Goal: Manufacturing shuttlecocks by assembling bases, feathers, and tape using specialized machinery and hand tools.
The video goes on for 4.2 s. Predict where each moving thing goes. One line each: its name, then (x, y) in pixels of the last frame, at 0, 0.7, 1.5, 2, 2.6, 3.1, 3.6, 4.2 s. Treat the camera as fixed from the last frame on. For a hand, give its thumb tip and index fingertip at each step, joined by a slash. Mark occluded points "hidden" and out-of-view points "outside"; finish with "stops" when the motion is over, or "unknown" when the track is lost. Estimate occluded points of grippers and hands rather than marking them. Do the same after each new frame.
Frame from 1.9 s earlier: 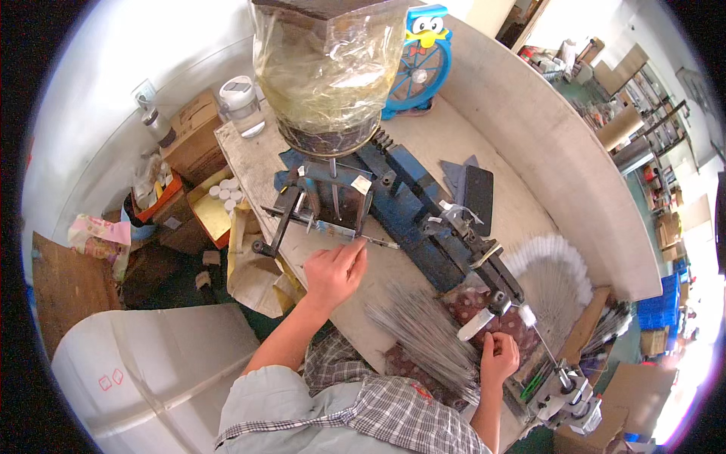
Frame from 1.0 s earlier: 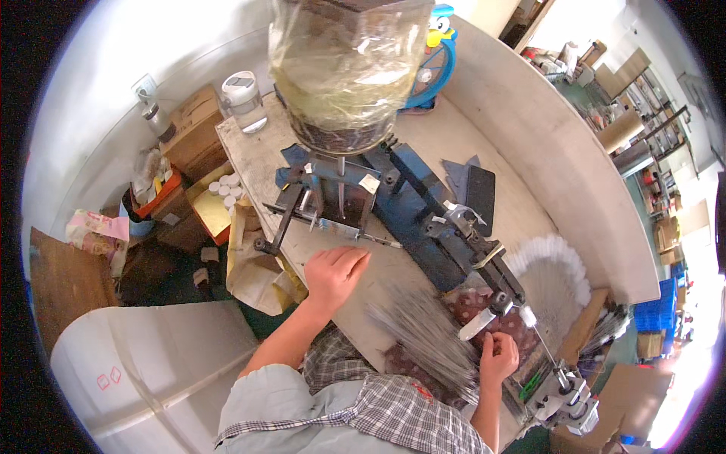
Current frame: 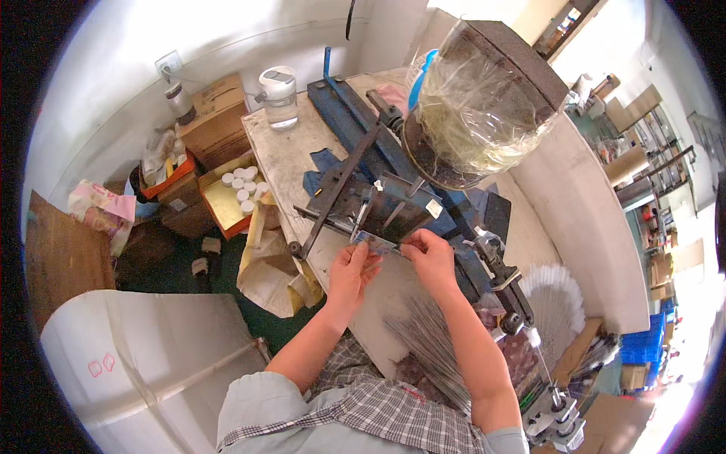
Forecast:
white round bristle bundle: hidden hidden hidden hidden (223, 193) (295, 292) (426, 325) (417, 354)
white round bristle bundle: hidden hidden hidden hidden hidden hidden (352, 295) (393, 282)
white round bristle bundle: hidden hidden hidden hidden (234, 217) (288, 320) (345, 312) (351, 306)
left hand: (362, 244)/(366, 247) (358, 270)/(358, 266) (258, 213)/(252, 202) (268, 208)/(261, 208) (224, 206)/(222, 207) (289, 309)/(290, 292) (354, 309)/(356, 288) (361, 309)/(363, 285)
right hand: (404, 248)/(407, 241) (392, 299)/(393, 291) (347, 323)/(363, 315) (366, 333)/(379, 331) (343, 325)/(358, 318) (331, 304)/(340, 292) (421, 324)/(426, 313) (410, 357)/(421, 334)

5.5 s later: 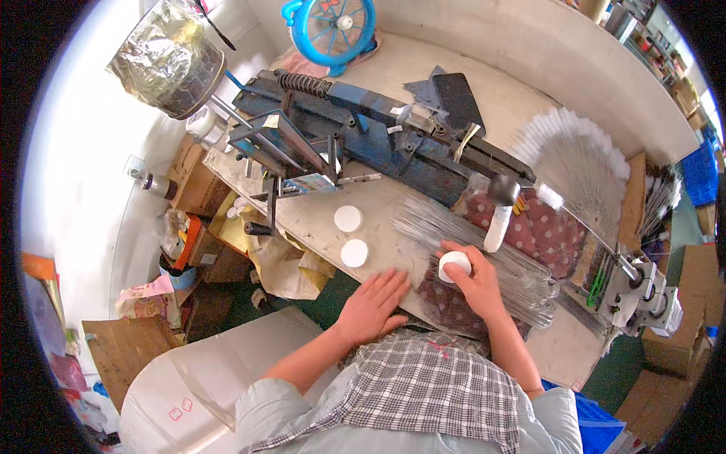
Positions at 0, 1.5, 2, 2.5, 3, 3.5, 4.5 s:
white round bristle bundle: (454, 267) (452, 270) (453, 270) (436, 277) (366, 260) (361, 253) (366, 263)
white round bristle bundle: (354, 253) (372, 250) (356, 254) (336, 248) (326, 239) (312, 229) (294, 222)
left hand: (406, 321)/(408, 282) (380, 263)/(373, 236) (367, 273)/(343, 233) (352, 262)/(339, 236) (344, 247)/(317, 226) (331, 239)/(310, 222) (369, 279)/(365, 249)
right hand: (448, 265)/(448, 248) (445, 271)/(446, 252) (446, 270)/(447, 251) (426, 282)/(429, 263) (360, 269)/(370, 251) (391, 252)/(392, 233) (360, 228)/(342, 207)

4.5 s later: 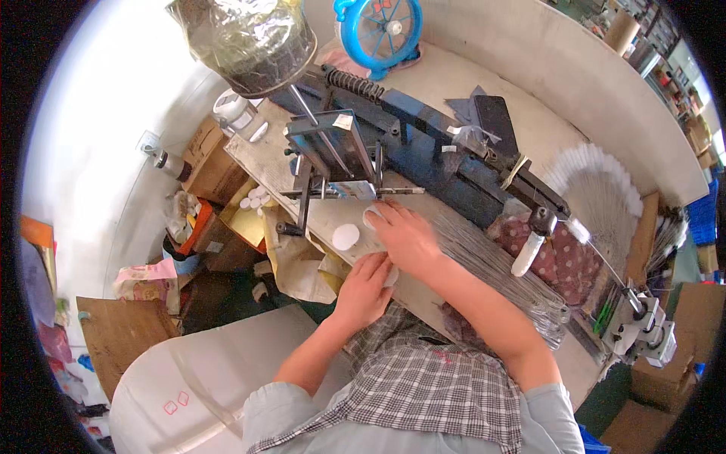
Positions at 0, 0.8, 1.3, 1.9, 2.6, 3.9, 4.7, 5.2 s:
white round bristle bundle: (390, 274) (369, 262) (347, 268) (315, 275) (379, 255) (376, 242) stops
white round bristle bundle: (372, 217) (415, 289) (388, 225) (361, 272) (417, 226) (402, 281) (399, 288) (397, 280)
left hand: (391, 289)/(391, 259) (380, 281)/(373, 249) (359, 277)/(337, 253) (319, 276)/(309, 264) (397, 263)/(374, 239) (386, 262)/(364, 231) (407, 300)/(403, 271) (413, 300)/(390, 270)
right hand: (388, 238)/(373, 216) (412, 304)/(415, 271) (382, 241)/(397, 214) (360, 274)/(357, 257) (417, 235)/(422, 212) (410, 297)/(410, 261) (449, 300)/(452, 274) (445, 310)/(442, 300)

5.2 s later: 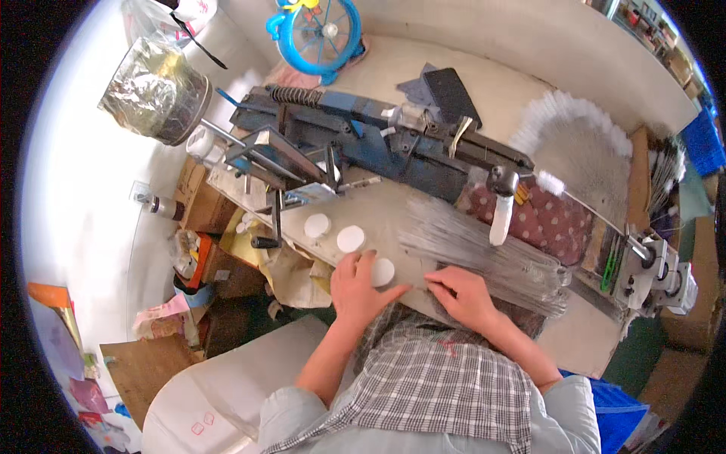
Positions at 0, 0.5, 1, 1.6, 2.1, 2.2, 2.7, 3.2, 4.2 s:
white round bristle bundle: (381, 271) (385, 277) (390, 284) (399, 288) (404, 294) (404, 294) (400, 293) (400, 302) (391, 283)
left hand: (401, 289)/(372, 263) (395, 292)/(391, 257) (393, 305)/(380, 266) (398, 314)/(390, 270) (394, 308)/(396, 282) (395, 307)/(397, 284) (392, 303)/(396, 281) (384, 314)/(401, 283) (385, 295)/(378, 273)
right hand: (433, 293)/(429, 284) (434, 288)/(431, 278) (413, 299)/(407, 296) (414, 297)/(410, 302) (418, 288)/(413, 301) (419, 286)/(413, 300) (414, 296)/(410, 305) (410, 292)/(408, 281) (413, 282)/(404, 301)

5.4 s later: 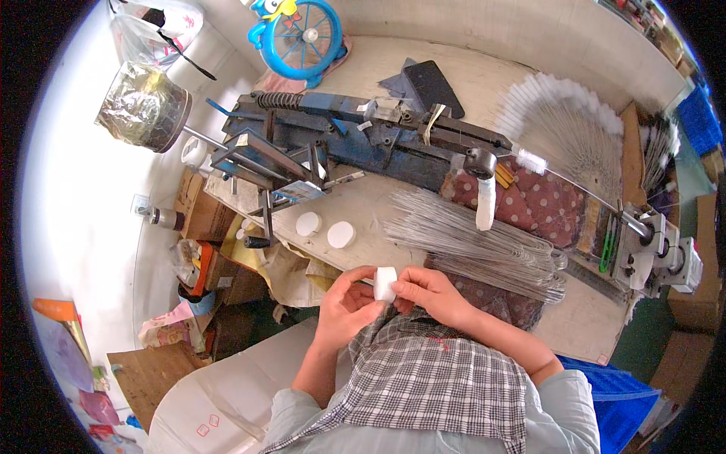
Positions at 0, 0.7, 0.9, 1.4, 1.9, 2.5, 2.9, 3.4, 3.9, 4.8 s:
white round bristle bundle: (385, 284) (383, 289) (382, 292) (388, 294) (379, 304) (339, 288) (385, 206) (392, 207) (336, 205) (342, 225)
left hand: (382, 306)/(371, 273) (378, 312)/(371, 274) (381, 316)/(372, 279) (388, 317)/(376, 280) (375, 321)/(376, 280) (317, 312)/(322, 289) (413, 260)/(397, 229) (411, 217)/(395, 189) (363, 200)/(329, 183) (310, 212)/(354, 211)
right hand: (395, 283)/(396, 297) (398, 301)/(401, 300) (401, 300)/(403, 297) (408, 297)/(408, 297) (426, 282)/(422, 289) (475, 235)/(475, 252) (410, 212)/(418, 225) (397, 128)/(398, 143) (433, 218)/(436, 229) (383, 331)/(381, 325)

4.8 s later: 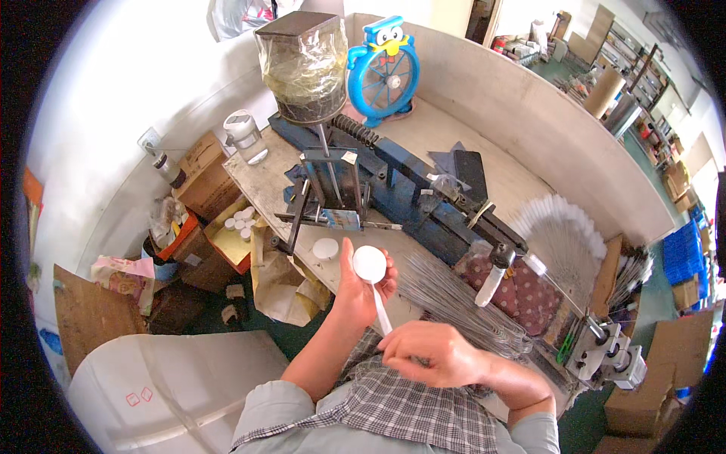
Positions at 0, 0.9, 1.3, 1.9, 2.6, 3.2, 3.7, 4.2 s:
white round bristle bundle: (369, 263) (402, 301) (382, 302) (359, 266) (349, 252) (332, 242) (333, 236) (339, 228)
plastic-wrapped metal weight on a rod: (304, 68) (304, 68) (304, 68) (304, 68) (304, 68) (304, 68) (304, 68) outside
left hand: (344, 241)/(385, 256) (404, 306)/(413, 288) (384, 323)/(388, 270) (333, 263)/(368, 259) (340, 256)/(343, 243) (345, 255)/(309, 232) (352, 242)/(317, 230) (361, 234)/(320, 224)
right hand: (396, 363)/(396, 358) (431, 245)/(440, 251) (464, 237)/(474, 246) (441, 293)/(458, 300) (387, 360)/(391, 348) (469, 317)/(469, 304) (354, 152)/(352, 134) (317, 75)/(312, 91)

